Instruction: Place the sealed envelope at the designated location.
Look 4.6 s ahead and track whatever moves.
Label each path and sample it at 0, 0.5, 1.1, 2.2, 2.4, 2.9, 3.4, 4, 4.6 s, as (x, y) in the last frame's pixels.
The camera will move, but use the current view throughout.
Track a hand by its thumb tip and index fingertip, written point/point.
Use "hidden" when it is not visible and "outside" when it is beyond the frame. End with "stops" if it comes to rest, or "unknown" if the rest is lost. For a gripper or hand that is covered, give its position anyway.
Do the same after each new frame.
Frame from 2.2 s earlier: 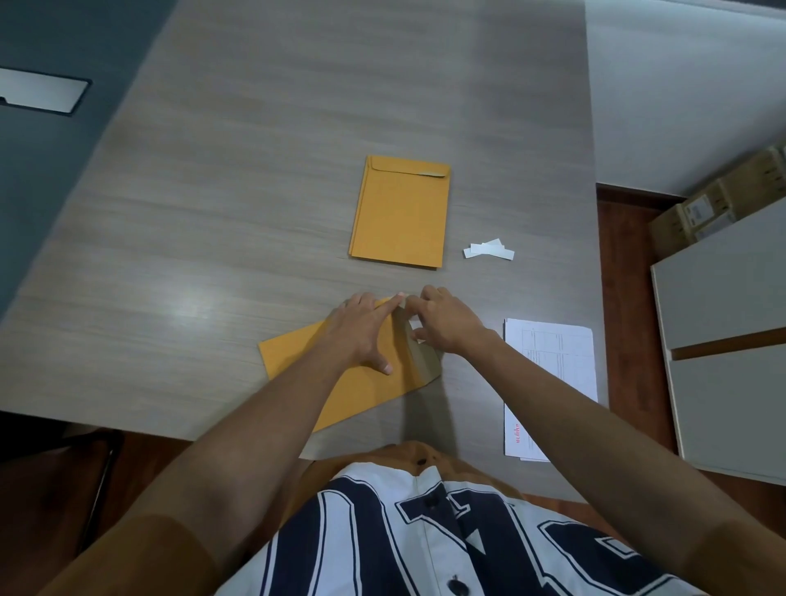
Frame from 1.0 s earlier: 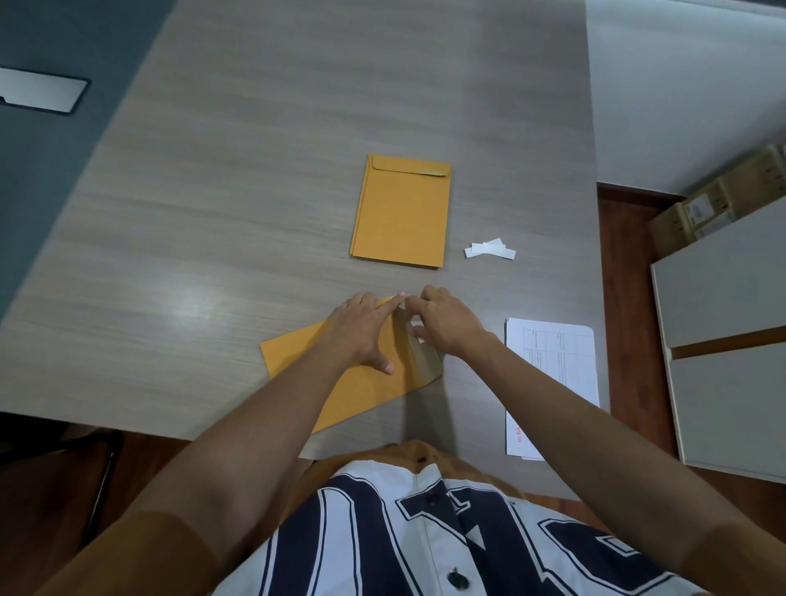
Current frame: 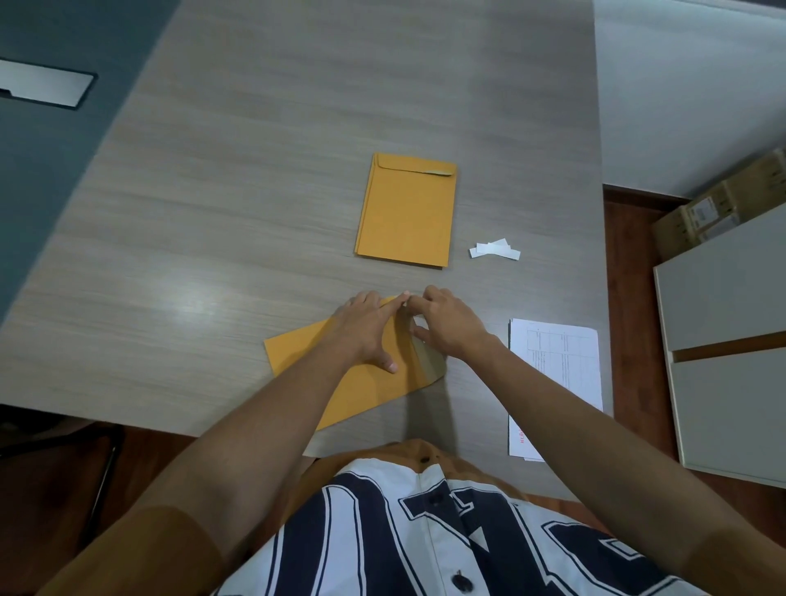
yellow envelope: (352, 362) (354, 362) (353, 363) (353, 362) (355, 351) (353, 335) (355, 350) stops
white adhesive backing strip: (420, 321) (420, 323) (421, 323) (461, 279) (488, 262) stops
left hand: (398, 369)/(403, 290) (398, 369)/(404, 290) (398, 368)/(403, 290) (398, 371)/(404, 291) (397, 366)/(410, 284) (445, 348)/(449, 320) (560, 371)/(523, 353) (540, 366)/(520, 344) (560, 372)/(543, 360)
right hand: (410, 323)/(408, 306) (412, 321)/(412, 309) (412, 320)/(411, 306) (472, 282)/(473, 278) (496, 277)/(498, 260) (554, 326)/(570, 318) (573, 383)/(598, 380) stops

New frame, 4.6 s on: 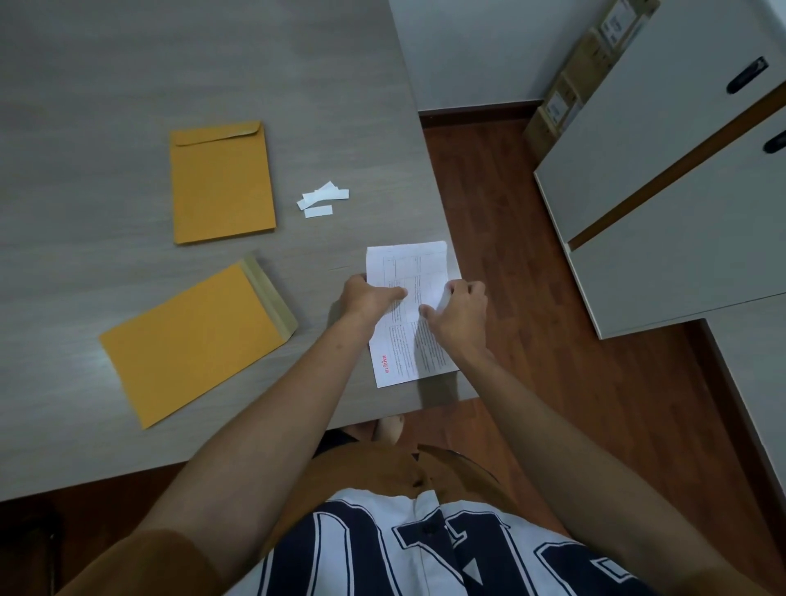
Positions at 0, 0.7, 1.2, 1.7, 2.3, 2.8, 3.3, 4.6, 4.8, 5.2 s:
yellow envelope: (196, 342) (196, 342) (196, 342) (196, 342) (196, 342) (196, 342) (196, 342) (188, 337) (173, 338) (169, 335)
stack of printed sheets: (411, 312) (380, 271) (387, 237) (400, 244) (393, 276) (395, 272) (388, 263) (300, 288) stops
left hand: (404, 291)/(389, 285) (376, 269)/(367, 258) (373, 245)/(365, 222) (341, 263)/(329, 237) (352, 298)/(352, 279) (349, 289)/(345, 277) (341, 280)/(338, 271) (269, 307)/(237, 309) (265, 328)/(216, 273) (251, 371)/(232, 260)
right hand: (423, 303)/(449, 284) (422, 279)/(455, 269) (418, 259)/(415, 244) (429, 256)/(438, 239) (425, 290)/(432, 268) (422, 286)/(436, 269) (414, 276)/(424, 257) (315, 298)/(307, 278) (308, 288)/(314, 275) (313, 266)/(315, 258)

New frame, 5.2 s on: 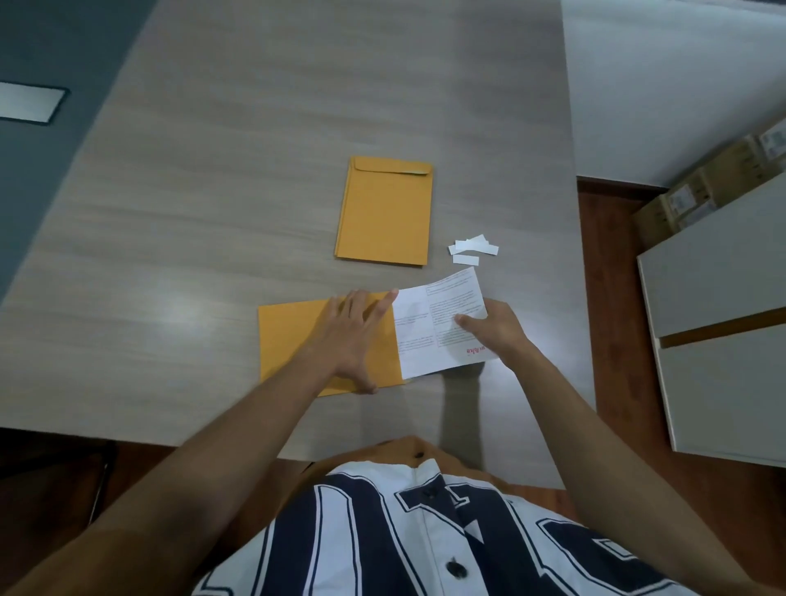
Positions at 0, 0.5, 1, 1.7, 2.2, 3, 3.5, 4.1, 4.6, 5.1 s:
yellow envelope: (329, 344) (333, 345) (347, 349) (363, 344) (362, 346) (414, 372) stops
left hand: (378, 394)/(390, 288) (389, 390)/(396, 284) (401, 394)/(408, 287) (415, 386)/(417, 282) (415, 382)/(410, 286) (377, 339)/(360, 299) (362, 356)/(373, 335) (359, 346)/(368, 316) (422, 359)/(411, 310) (390, 358)/(391, 321)
right hand: (458, 313)/(457, 304) (436, 317)/(436, 309) (439, 321)/(438, 329) (425, 332)/(421, 337) (423, 328)/(416, 330) (405, 337)/(411, 274) (424, 339)/(415, 317) (450, 337)/(423, 308) (447, 338)/(431, 306) (462, 341)/(442, 308)

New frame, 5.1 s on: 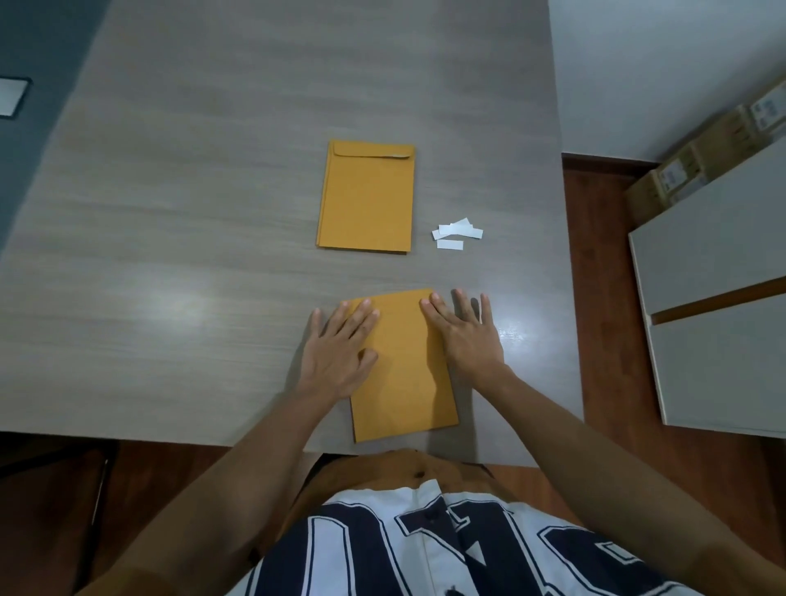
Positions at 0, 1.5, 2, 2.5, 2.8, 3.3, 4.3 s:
yellow envelope: (398, 365) (357, 366) (355, 366) (351, 246) (367, 195) stops
left hand: (375, 347)/(375, 310) (333, 309)/(320, 300) (337, 313)/(318, 304) (330, 186)/(322, 178) (345, 137)/(338, 129) (347, 149)/(352, 139) (379, 202)/(360, 172)
right hand: (447, 327)/(426, 295) (364, 295)/(380, 295) (353, 309)/(363, 291) (365, 193)/(377, 177) (383, 147)/(394, 134) (389, 152)/(387, 152) (380, 179)/(386, 161)

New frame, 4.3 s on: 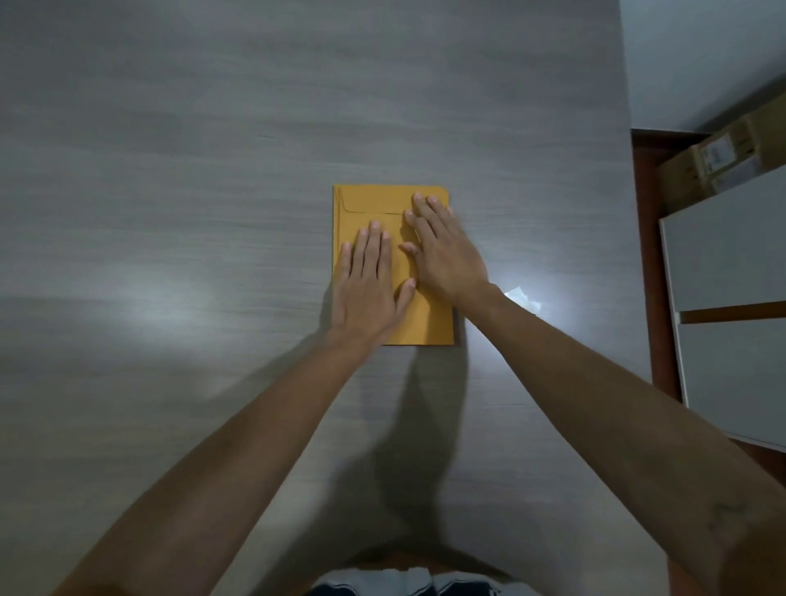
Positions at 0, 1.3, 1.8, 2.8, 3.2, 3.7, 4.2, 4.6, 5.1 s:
yellow envelope: (394, 264) (394, 266) (396, 293) (380, 419) (387, 395) (435, 382) (721, 416) outside outside
stack of yellow envelopes: (392, 267) (392, 268) (392, 296) (371, 471) (381, 437) (438, 429) (780, 474) outside outside
left hand: (409, 277)/(380, 233) (367, 189)/(346, 205) (361, 215)/(341, 211) (340, 384)/(320, 379) (362, 394)/(348, 360) (408, 365)/(397, 339) (719, 399)/(683, 339) outside outside
right hand: (406, 241)/(412, 210) (413, 236)/(415, 214) (405, 256)/(411, 227) (428, 390)/(438, 370) (417, 396)/(432, 358) (477, 383)/(492, 354) (770, 458)/(785, 420) outside outside

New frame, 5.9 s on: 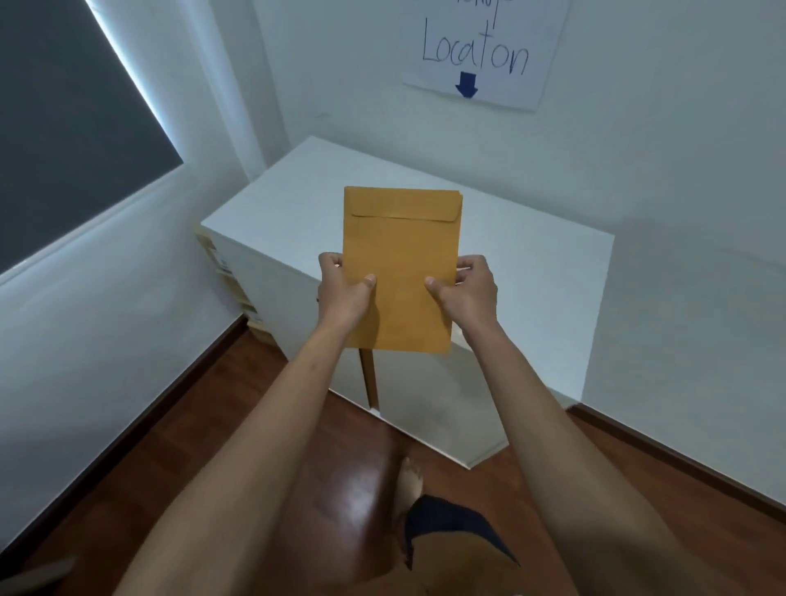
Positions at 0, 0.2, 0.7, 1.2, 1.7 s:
yellow envelope: (399, 270) (406, 237) (407, 223) stops
stack of yellow envelopes: (399, 270) (406, 237) (407, 223) stops
left hand: (368, 270)/(346, 261) (380, 235)/(357, 221) (393, 215)/(374, 199) (392, 219)/(380, 202) (415, 241)/(401, 200)
right hand: (425, 275)/(452, 262) (426, 243)/(451, 236) (426, 228)/(445, 226) (426, 235)/(452, 237) (425, 233)/(453, 229)

